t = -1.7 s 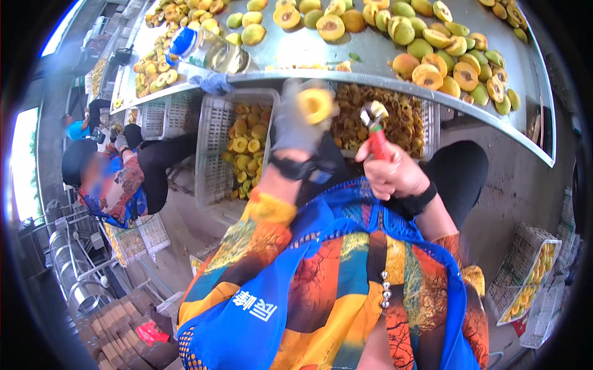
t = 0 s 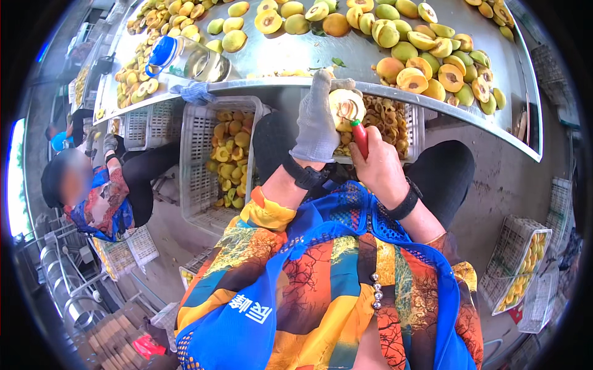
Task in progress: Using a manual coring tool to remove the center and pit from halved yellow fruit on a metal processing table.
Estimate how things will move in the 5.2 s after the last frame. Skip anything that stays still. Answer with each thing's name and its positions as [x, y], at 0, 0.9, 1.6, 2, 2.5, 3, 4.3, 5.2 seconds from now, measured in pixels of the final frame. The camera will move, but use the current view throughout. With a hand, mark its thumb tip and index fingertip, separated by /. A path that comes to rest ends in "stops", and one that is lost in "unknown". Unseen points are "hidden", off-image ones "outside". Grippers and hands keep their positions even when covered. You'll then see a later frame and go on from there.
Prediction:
red-handled coring tool: [359, 132] [357, 143] [384, 138] [373, 143] [432, 143] [414, 104] [375, 138] [372, 149]
yellow fruit half: [346, 106] [351, 120] [320, 105] hidden hidden hidden hidden hidden
orange-yellow fruit half: [411, 80] [411, 80] [411, 80] [411, 80] [406, 75] [384, 101] [356, 115] [375, 129]
left hand: [313, 76]/[344, 84] [346, 94]/[354, 99] [315, 91]/[319, 92] [278, 95]/[264, 84] [411, 77]/[407, 64] [357, 95]/[373, 87] [334, 88]/[357, 91] [383, 115]/[387, 104]
right hand: [352, 147]/[365, 143] [353, 171]/[352, 166] [372, 171]/[364, 162] [369, 161]/[380, 153] [409, 150]/[424, 138] [394, 104]/[387, 106] [362, 154]/[377, 145] [368, 167]/[376, 160]

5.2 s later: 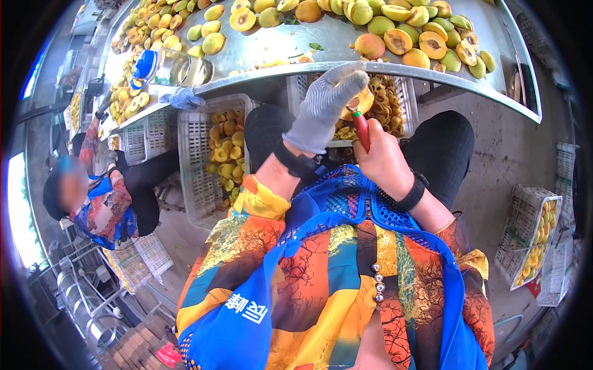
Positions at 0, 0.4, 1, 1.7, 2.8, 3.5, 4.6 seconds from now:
red-handled coring tool: [360, 125] [356, 125] [353, 130] [353, 132] [368, 115] [417, 101] [368, 105]
blushed orange fruit half: [369, 46] [369, 46] [369, 46] [369, 46] [369, 46] [371, 45] [343, 80]
left hand: [362, 87]/[366, 76] [337, 72]/[358, 83] [332, 68]/[351, 83] [337, 72]/[359, 89] [246, 110]/[236, 99] [378, 59]/[363, 38] [317, 58]/[344, 62]
right hand: [359, 144]/[366, 136] [346, 149]/[352, 146] [347, 155]/[349, 151] [349, 162]/[346, 156] [363, 134]/[365, 130] [408, 113]/[417, 113] [360, 119]/[371, 115]

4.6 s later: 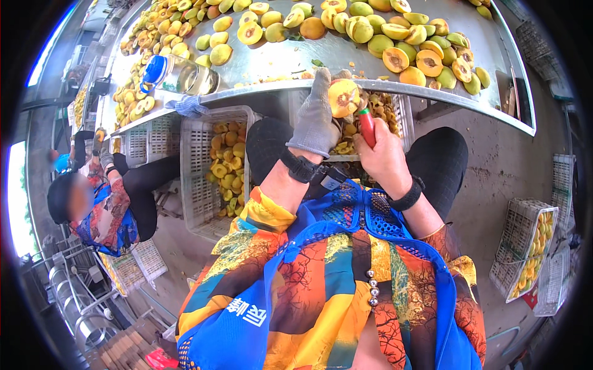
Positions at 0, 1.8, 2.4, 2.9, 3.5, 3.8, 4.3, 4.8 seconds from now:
red-handled coring tool: [366, 122] [356, 139] [350, 133] [353, 143] [343, 135] [338, 126] [341, 135] [367, 129]
blushed orange fruit half: [343, 97] [349, 115] [346, 112] [348, 119] [338, 112] [332, 107] [285, 103] hidden
left hand: [319, 75]/[344, 79] [349, 88]/[358, 101] [343, 84]/[352, 95] [353, 95]/[358, 105] [326, 83]/[341, 95] [314, 78]/[337, 92] [276, 89]/[281, 86] [311, 60]/[303, 45]
right hand: [358, 135]/[369, 132] [356, 160]/[359, 155] [344, 163]/[344, 156] [349, 173]/[345, 168] [340, 160]/[332, 156] [337, 151]/[333, 147] [343, 161]/[336, 157] [361, 146]/[374, 141]

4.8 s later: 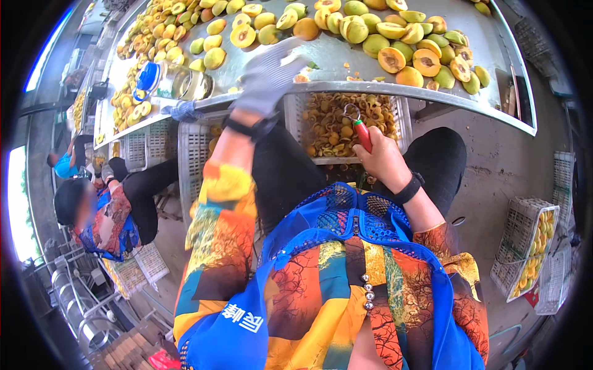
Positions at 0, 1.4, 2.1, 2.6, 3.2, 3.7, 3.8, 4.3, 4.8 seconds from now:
red-handled coring tool: [361, 131] [352, 128] [357, 135] [355, 146] [348, 147] [358, 134] [360, 152] [374, 150] [381, 117]
orange-yellow fruit half: [391, 60] [351, 111] [347, 113] [347, 124] [346, 126] [286, 121] [228, 134] hidden hidden
yellow-green fruit half: [375, 45] [375, 45] [375, 45] [375, 45] [375, 45] [375, 45] [375, 45] [364, 56] [348, 71]
left hand: [302, 63]/[294, 47] [337, 94]/[351, 97] [344, 124]/[343, 90] [349, 115]/[362, 99] [345, 96]/[356, 110] [291, 106]/[290, 102] [236, 119]/[236, 119] [392, 55]/[374, 39] [338, 79]/[348, 70]
right hand: [356, 149]/[370, 144] [344, 137]/[351, 127] [351, 150]/[363, 147] [352, 163]/[358, 157] [342, 175]/[343, 172] [351, 160]/[346, 161] [354, 167]/[365, 160] [367, 165]/[381, 162] [369, 133]/[380, 124]

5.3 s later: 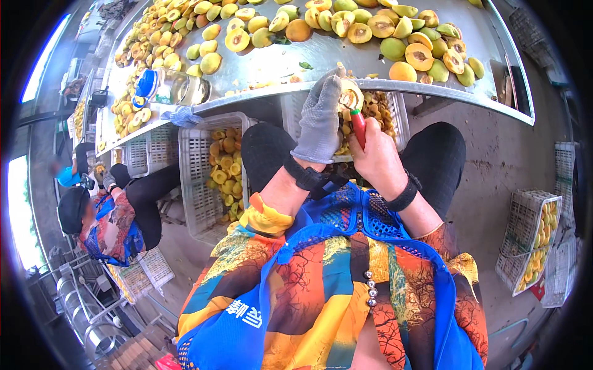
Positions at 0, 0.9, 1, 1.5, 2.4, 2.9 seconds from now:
red-handled coring tool: [358, 123] [355, 135] [351, 134] [344, 147] [352, 140] [357, 125]
yellow-green fruit half: [347, 96] [347, 117] [340, 114] [341, 126] [300, 113] hidden
left hand: [331, 82]/[341, 74] [344, 93]/[359, 99] [341, 90]/[354, 97] [340, 96]/[351, 107] [282, 96]/[299, 98] [201, 140]/[197, 137]
right hand: [351, 140]/[363, 136] [350, 166]/[350, 160] [347, 165]/[347, 158] [341, 177]/[340, 169] [344, 169]/[339, 163] [349, 144]/[362, 135]

